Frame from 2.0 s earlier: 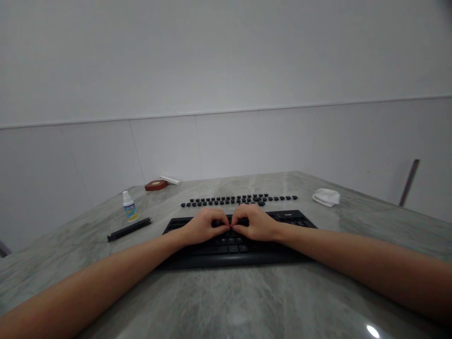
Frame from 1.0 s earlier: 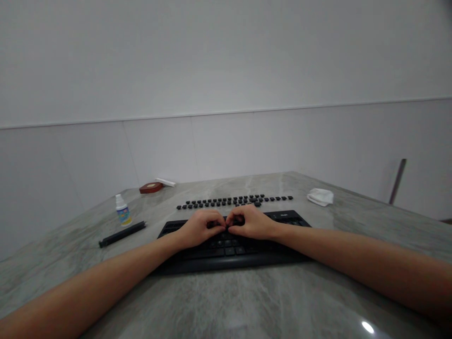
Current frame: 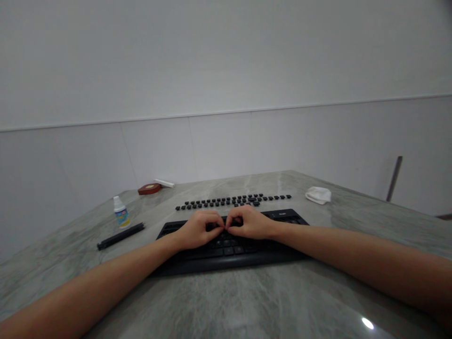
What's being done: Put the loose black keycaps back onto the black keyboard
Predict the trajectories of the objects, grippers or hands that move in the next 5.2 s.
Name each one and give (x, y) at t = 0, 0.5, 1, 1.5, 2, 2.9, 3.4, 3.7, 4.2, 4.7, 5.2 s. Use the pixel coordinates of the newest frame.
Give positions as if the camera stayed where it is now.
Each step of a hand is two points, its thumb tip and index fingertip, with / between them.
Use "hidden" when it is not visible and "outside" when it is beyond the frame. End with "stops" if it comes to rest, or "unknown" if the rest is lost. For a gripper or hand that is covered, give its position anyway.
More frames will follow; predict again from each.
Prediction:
right hand: (232, 230)/(226, 231) (231, 229)/(227, 230) (231, 230)/(227, 231) (231, 231)/(230, 238) (233, 228)/(233, 235) (230, 228)/(229, 231) (230, 229)/(227, 231) (230, 227)/(228, 229) (230, 229)/(229, 231) (230, 230)/(233, 235) (231, 231)/(235, 238)

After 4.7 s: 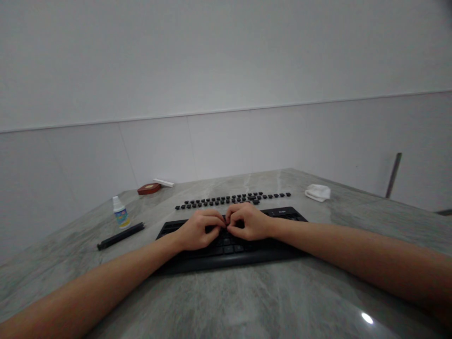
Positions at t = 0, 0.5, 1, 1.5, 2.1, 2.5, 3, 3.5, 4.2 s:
black keycap puller tool: (121, 235) (121, 235) (121, 235) (121, 235) (121, 235) (121, 235) (122, 237) (124, 238) (224, 202)
left hand: (219, 228)/(227, 233) (217, 231)/(228, 237) (218, 230)/(227, 234) (215, 227)/(227, 229) (210, 230)/(228, 230) (213, 228)/(229, 233) (194, 212)/(203, 212) (137, 234)/(139, 222) (223, 200)/(219, 201)
right hand: (230, 229)/(233, 234) (231, 230)/(235, 237) (230, 228)/(236, 235) (241, 202)/(233, 201) (239, 205)/(233, 208) (240, 205)/(234, 209) (241, 206)/(235, 210) (241, 206)/(235, 210) (229, 228)/(229, 227)

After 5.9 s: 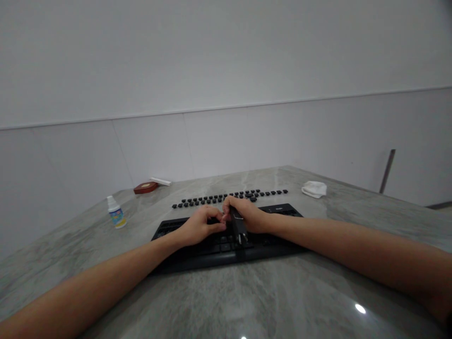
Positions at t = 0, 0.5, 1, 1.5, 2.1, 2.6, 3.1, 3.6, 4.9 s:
black keycap puller tool: (238, 225) (238, 239) (237, 244) (242, 251) (246, 254) (240, 240) (241, 239) (236, 249) (241, 238)
right hand: (227, 220)/(227, 214) (228, 224)/(233, 227) (228, 229)/(234, 229) (234, 233)/(237, 231) (236, 239)/(236, 232) (230, 227)/(236, 229) (229, 227)/(235, 230) (237, 233)/(234, 232) (234, 227)/(239, 228)

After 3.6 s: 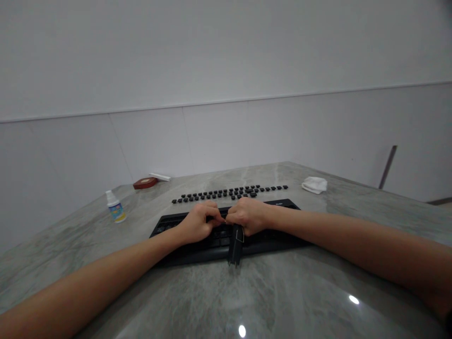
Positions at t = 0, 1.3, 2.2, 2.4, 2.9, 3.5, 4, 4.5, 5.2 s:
black keycap puller tool: (236, 243) (241, 232) (233, 235) (236, 244) (243, 250) (243, 226) (156, 204) (143, 210) (215, 214)
left hand: (218, 222)/(220, 227) (222, 220)/(226, 224) (218, 219)/(223, 226) (219, 220)/(224, 228) (221, 223)/(226, 230) (217, 205)/(214, 211) (184, 171)/(177, 175) (189, 196)/(179, 202) (198, 169)/(197, 179)
right hand: (237, 227)/(233, 227) (234, 222)/(239, 223) (235, 224)/(229, 224) (235, 229)/(231, 227) (237, 232)/(236, 230) (227, 215)/(222, 208) (228, 220)/(221, 221) (232, 219)/(222, 222) (223, 227)/(214, 210)

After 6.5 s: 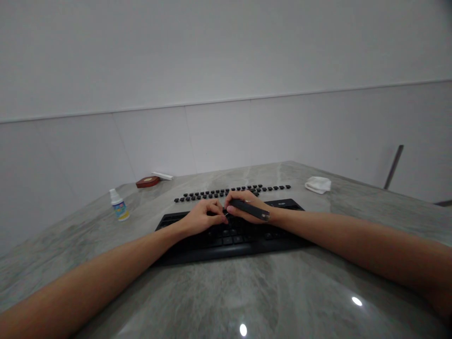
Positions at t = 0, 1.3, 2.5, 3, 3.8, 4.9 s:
black keycap puller tool: (249, 209) (246, 230) (240, 237) (245, 233) (154, 172) (120, 242)
left hand: (228, 219)/(228, 224) (228, 221)/(226, 224) (224, 218)/(226, 222) (226, 217)/(226, 219) (141, 144)/(141, 146) (226, 222)/(227, 222)
right hand: (228, 210)/(228, 210) (232, 218)/(236, 220) (231, 221)/(242, 223) (231, 219)/(244, 219) (235, 225)/(234, 224) (228, 217)/(230, 217)

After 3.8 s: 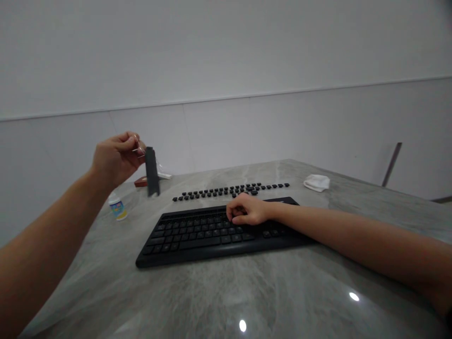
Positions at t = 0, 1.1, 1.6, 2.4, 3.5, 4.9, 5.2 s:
black keycap puller tool: (151, 170) (117, 241) stops
left hand: (138, 142)/(137, 144) (224, 221)/(225, 220) (224, 214)/(222, 219) (223, 218)/(222, 220) (216, 213)/(223, 216) (207, 216)/(221, 218) (206, 217)/(221, 219)
right hand: (234, 224)/(233, 223) (226, 216)/(228, 215) (226, 215)/(225, 215) (227, 212)/(226, 215) (226, 221)/(226, 221) (226, 221)/(225, 223) (227, 221)/(227, 225)

